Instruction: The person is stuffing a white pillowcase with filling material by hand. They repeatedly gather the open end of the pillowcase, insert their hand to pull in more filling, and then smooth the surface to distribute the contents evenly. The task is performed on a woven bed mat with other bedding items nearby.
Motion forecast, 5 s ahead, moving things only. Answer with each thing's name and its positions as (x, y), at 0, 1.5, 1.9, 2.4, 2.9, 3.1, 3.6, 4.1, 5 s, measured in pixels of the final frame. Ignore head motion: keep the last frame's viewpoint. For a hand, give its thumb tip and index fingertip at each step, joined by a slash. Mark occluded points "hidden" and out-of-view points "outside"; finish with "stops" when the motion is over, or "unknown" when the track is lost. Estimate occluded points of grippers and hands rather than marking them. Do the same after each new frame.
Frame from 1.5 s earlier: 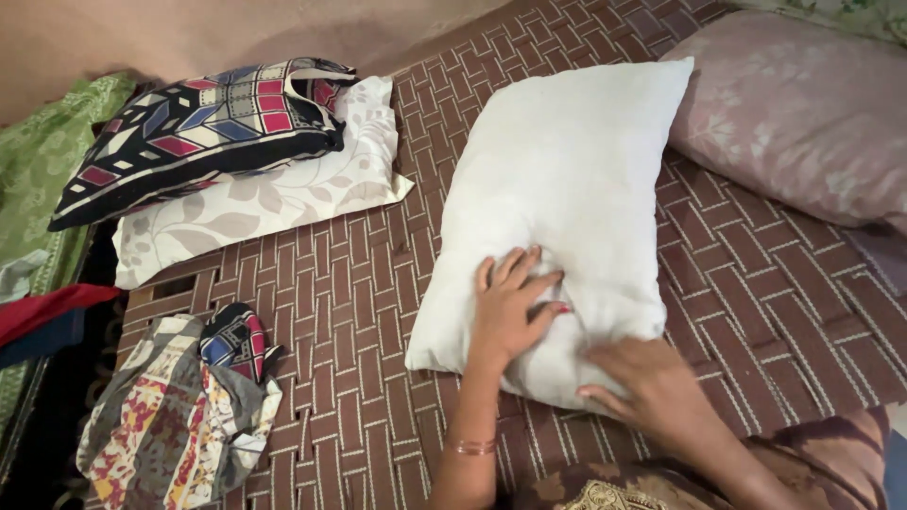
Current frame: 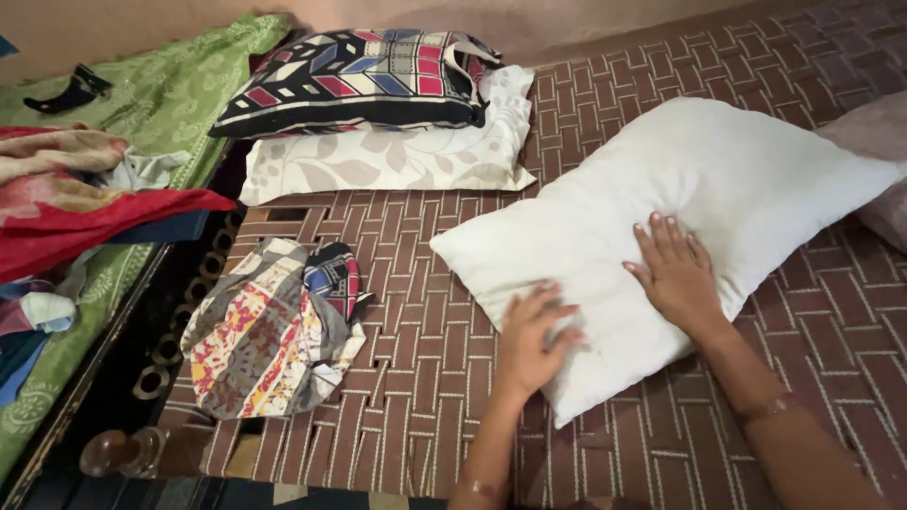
plain white pillow: (659, 238) (672, 226) (673, 225) (674, 221) (679, 231) stops
left hand: (576, 334)/(572, 310) (562, 310)/(559, 291) (576, 317)/(569, 301) (573, 316)/(579, 306) (577, 314)/(575, 299) (579, 316)/(583, 297) (571, 310)/(566, 294) (567, 315)/(567, 304) (581, 329)/(581, 314)
right hand: (625, 261)/(635, 220) (586, 314)/(588, 295) (625, 277)/(630, 269) (613, 291)/(621, 266) (594, 312)/(595, 291) (604, 305)/(609, 281) (590, 318)/(589, 298) (596, 317)/(597, 290) (625, 295)/(625, 279)

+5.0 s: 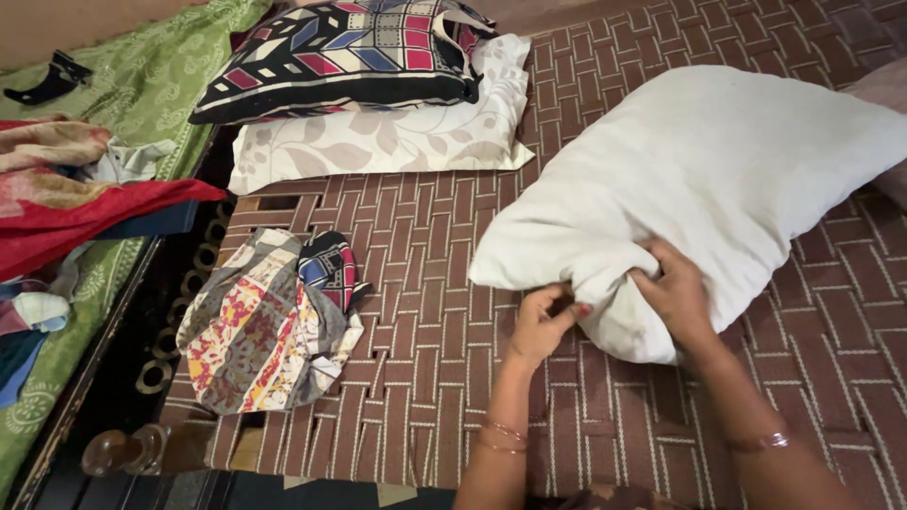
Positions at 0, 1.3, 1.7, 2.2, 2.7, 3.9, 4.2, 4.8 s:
plain white pillow: (687, 198) (687, 207) (687, 204) (683, 207) (688, 203) (692, 228) (687, 226) (679, 232)
left hand: (584, 311)/(584, 295) (570, 294)/(566, 285) (587, 312)/(591, 289) (573, 300)/(572, 283) (585, 310)/(591, 296) (576, 330)/(564, 308) (589, 349)/(592, 345) (579, 357)/(576, 341)
right hand: (630, 274)/(630, 256) (597, 305)/(588, 283) (607, 293)/(614, 261) (596, 300)/(593, 283) (602, 293)/(609, 261) (617, 312)/(607, 288) (613, 314)/(616, 298) (598, 349)/(597, 331)

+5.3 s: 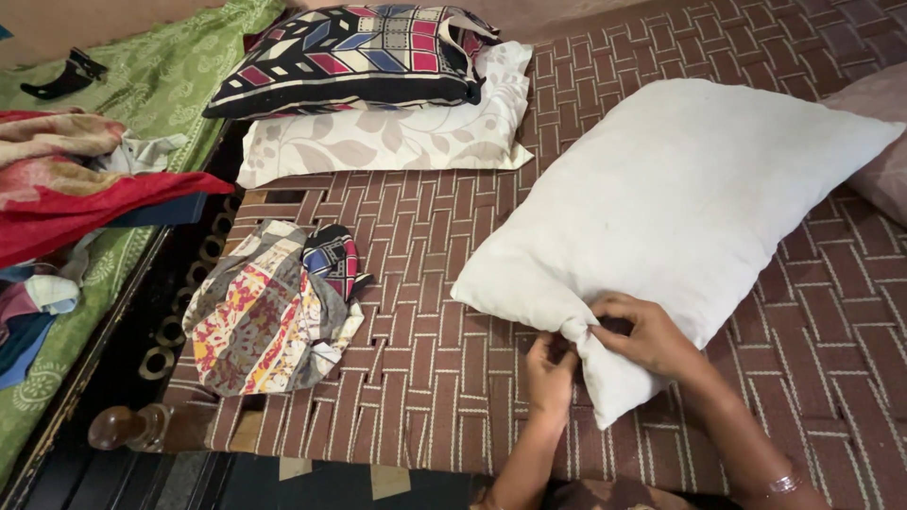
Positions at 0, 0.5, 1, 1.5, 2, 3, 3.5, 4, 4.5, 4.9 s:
left hand: (579, 341)/(569, 322) (573, 342)/(567, 331) (572, 338)/(561, 319) (574, 345)/(572, 322) (572, 328)/(568, 319) (566, 335)/(561, 319) (566, 337)/(566, 315) (557, 333)/(549, 315) (563, 322)/(563, 303) (580, 326)/(584, 338)
right hand: (591, 336)/(582, 317) (598, 323)/(595, 306) (591, 338)/(587, 320) (594, 318)/(596, 296) (594, 283)/(595, 266) (585, 329)/(578, 311) (581, 311)/(581, 281) (602, 303)/(592, 301) (585, 318)/(586, 294) (604, 282)/(605, 254)

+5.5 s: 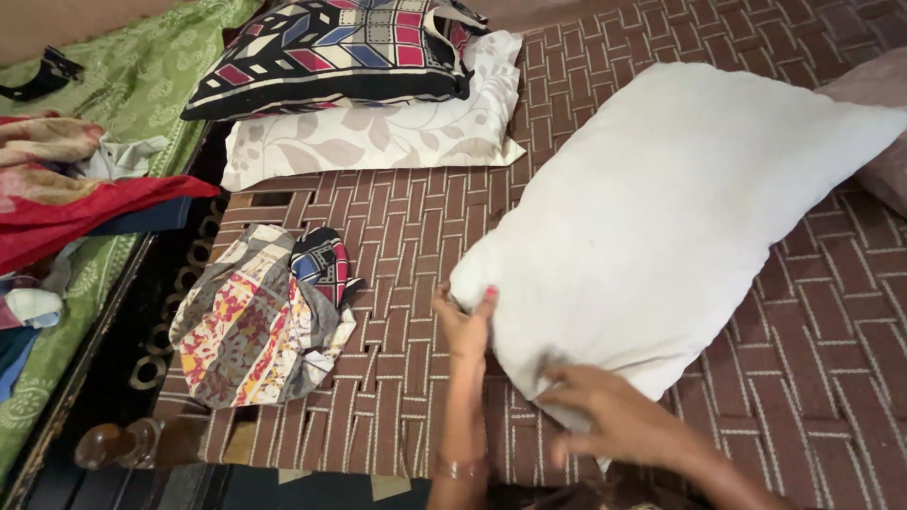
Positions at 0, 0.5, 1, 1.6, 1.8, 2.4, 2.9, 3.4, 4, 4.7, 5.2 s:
plain white pillow: (659, 234) (655, 246) (650, 247) (712, 231) (759, 252) (760, 287) (752, 281) (744, 292) (725, 290) (735, 277) (740, 282)
left hand: (492, 287)/(450, 277) (611, 285)/(596, 234) (573, 345)/(505, 304) (511, 239)/(494, 194) (514, 158)/(505, 111) (739, 232)/(727, 190) (560, 221)/(561, 208) (502, 229)/(503, 223) (548, 260)/(539, 248) (594, 264)/(582, 241) (578, 234)/(580, 229)
right hand: (546, 440)/(532, 398) (637, 241)/(656, 204) (743, 128)/(808, 91) (772, 174)/(820, 131) (814, 196)/(856, 152) (769, 242)/(786, 199) (854, 247)/(860, 223) (896, 226)/outside (665, 189)/(667, 172) (612, 268)/(621, 235) (674, 180)/(683, 167)

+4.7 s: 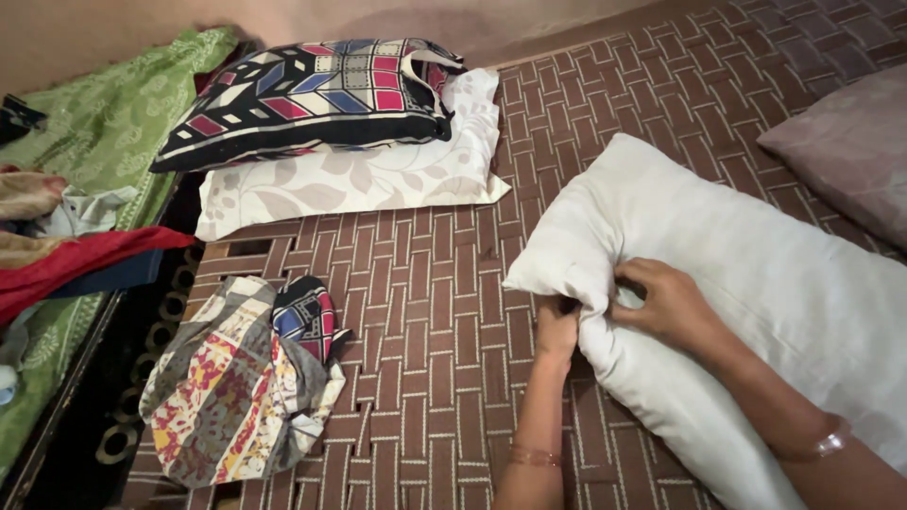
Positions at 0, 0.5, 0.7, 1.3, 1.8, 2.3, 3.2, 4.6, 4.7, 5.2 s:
left hand: (588, 305)/(574, 280) (572, 278)/(572, 272) (532, 275)/(544, 266) (552, 288)/(549, 278) (570, 289)/(564, 304) (559, 284)/(571, 282) (553, 291)/(546, 279) (575, 305)/(575, 274) (585, 302)/(583, 279) (567, 295)/(562, 280)
right hand: (610, 314)/(616, 281) (667, 229)/(675, 217) (624, 253)/(618, 239) (566, 296)/(564, 279) (645, 217)/(651, 195) (595, 266)/(597, 242) (578, 309)/(575, 291) (618, 243)/(612, 222) (649, 220)/(654, 201) (586, 299)/(582, 269)

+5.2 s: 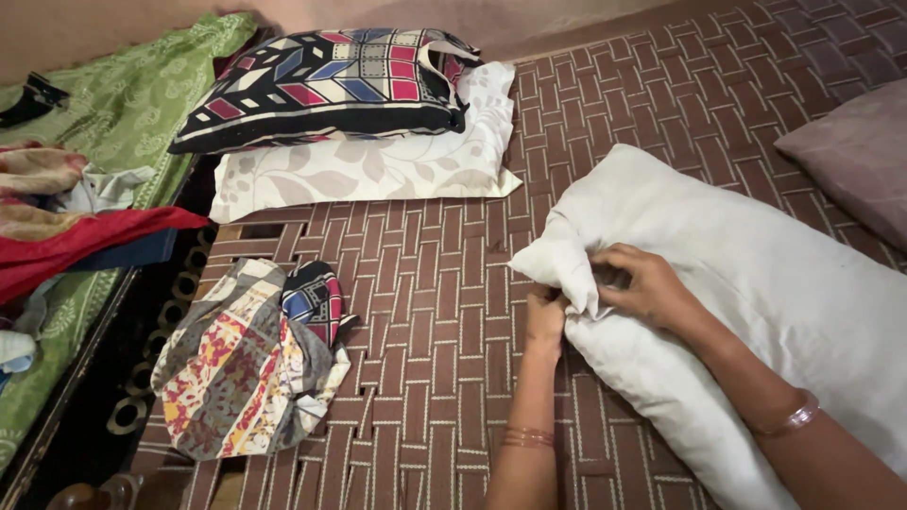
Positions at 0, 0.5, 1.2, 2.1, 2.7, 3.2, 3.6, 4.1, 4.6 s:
plain white pillow: (737, 323) (747, 326) (749, 323) (724, 317) (723, 316) (738, 338) (741, 353) (732, 338) (741, 342)
left hand: (574, 289)/(570, 275) (575, 280)/(572, 270) (596, 304)/(597, 281) (566, 282)/(561, 268) (557, 274)/(552, 271) (566, 285)/(568, 285) (581, 292)/(583, 286) (570, 288)/(563, 274) (576, 291)/(576, 276)
right hand: (593, 292)/(591, 262) (650, 229)/(650, 214) (660, 230)/(661, 209) (582, 279)/(585, 268) (596, 270)/(593, 258) (584, 299)/(591, 282) (600, 265)/(609, 247) (597, 277)/(599, 264) (600, 284)/(606, 261)

